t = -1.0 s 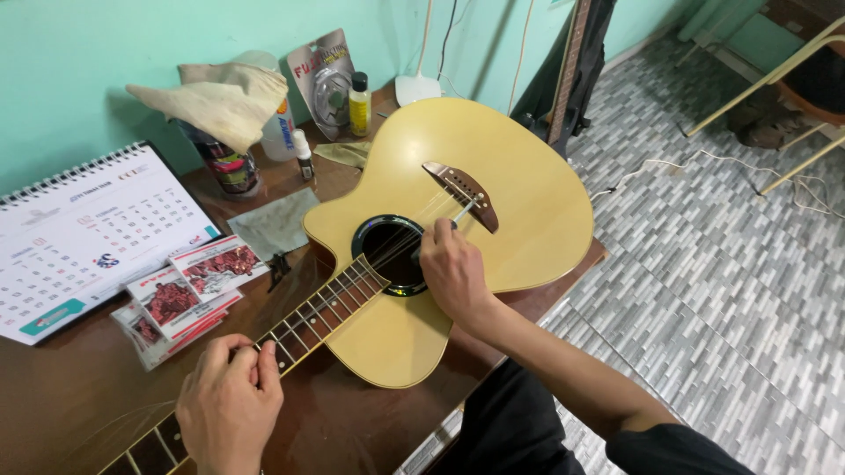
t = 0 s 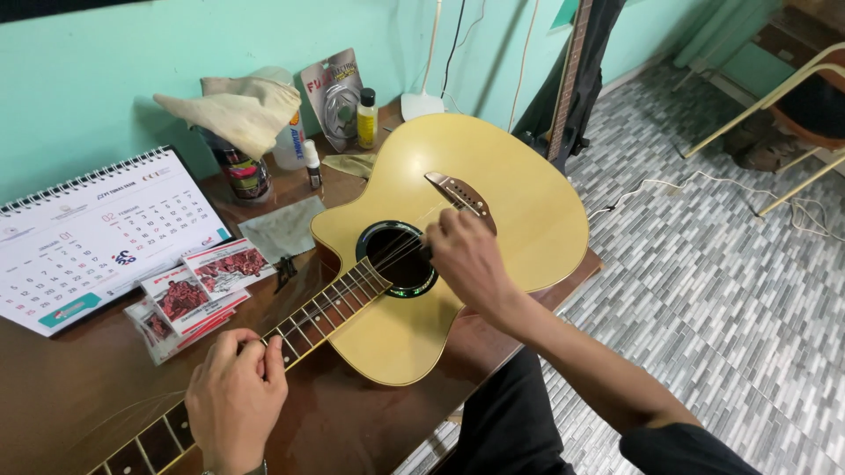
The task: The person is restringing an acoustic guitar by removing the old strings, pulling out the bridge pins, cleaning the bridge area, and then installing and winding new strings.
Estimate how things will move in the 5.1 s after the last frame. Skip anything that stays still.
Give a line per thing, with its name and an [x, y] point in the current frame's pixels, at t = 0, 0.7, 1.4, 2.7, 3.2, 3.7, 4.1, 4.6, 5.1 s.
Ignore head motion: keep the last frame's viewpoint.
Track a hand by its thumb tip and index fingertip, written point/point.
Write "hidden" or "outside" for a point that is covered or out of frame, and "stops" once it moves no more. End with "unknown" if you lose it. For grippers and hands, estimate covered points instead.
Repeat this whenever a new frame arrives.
black-handled screwdriver: [449, 230] [513, 188] [490, 209] [446, 226] [447, 231] [444, 227] [511, 177] [501, 177] [497, 176]
left hand: [273, 341]/[264, 368] [276, 341]/[265, 370] [274, 343]/[264, 377] [265, 343]/[254, 383] stops
right hand: [424, 236]/[437, 234] [496, 201]/[493, 206] [446, 215]/[468, 224] [387, 263]/[411, 259] [402, 262]/[416, 253] [381, 268]/[405, 253] [498, 170]/[492, 193] [504, 141]/[493, 178] [500, 142]/[492, 178]

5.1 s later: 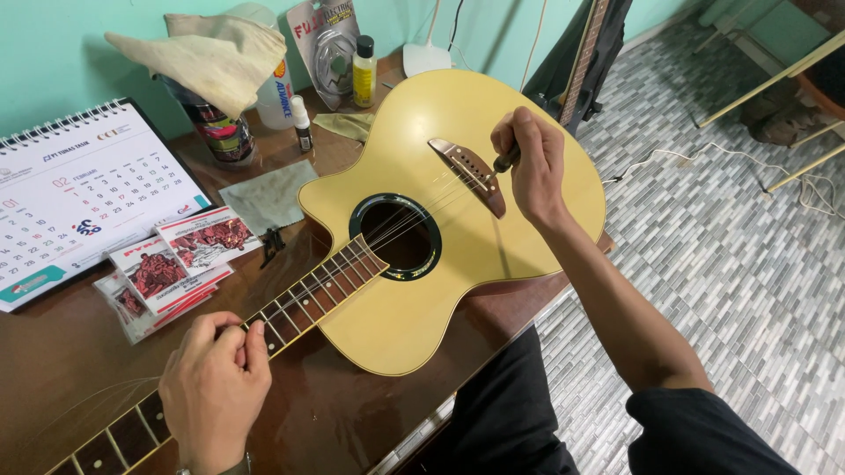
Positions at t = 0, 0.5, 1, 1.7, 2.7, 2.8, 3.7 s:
black-handled screwdriver: [516, 150] [491, 177] [460, 212] [469, 216] [529, 191] [541, 190] [517, 151]
right hand: [523, 110]/[510, 152] [482, 156]/[475, 186] [405, 253]/[431, 254] [427, 264]/[442, 257] [507, 229]/[513, 223] [518, 185]/[512, 171] [495, 190]/[500, 184]

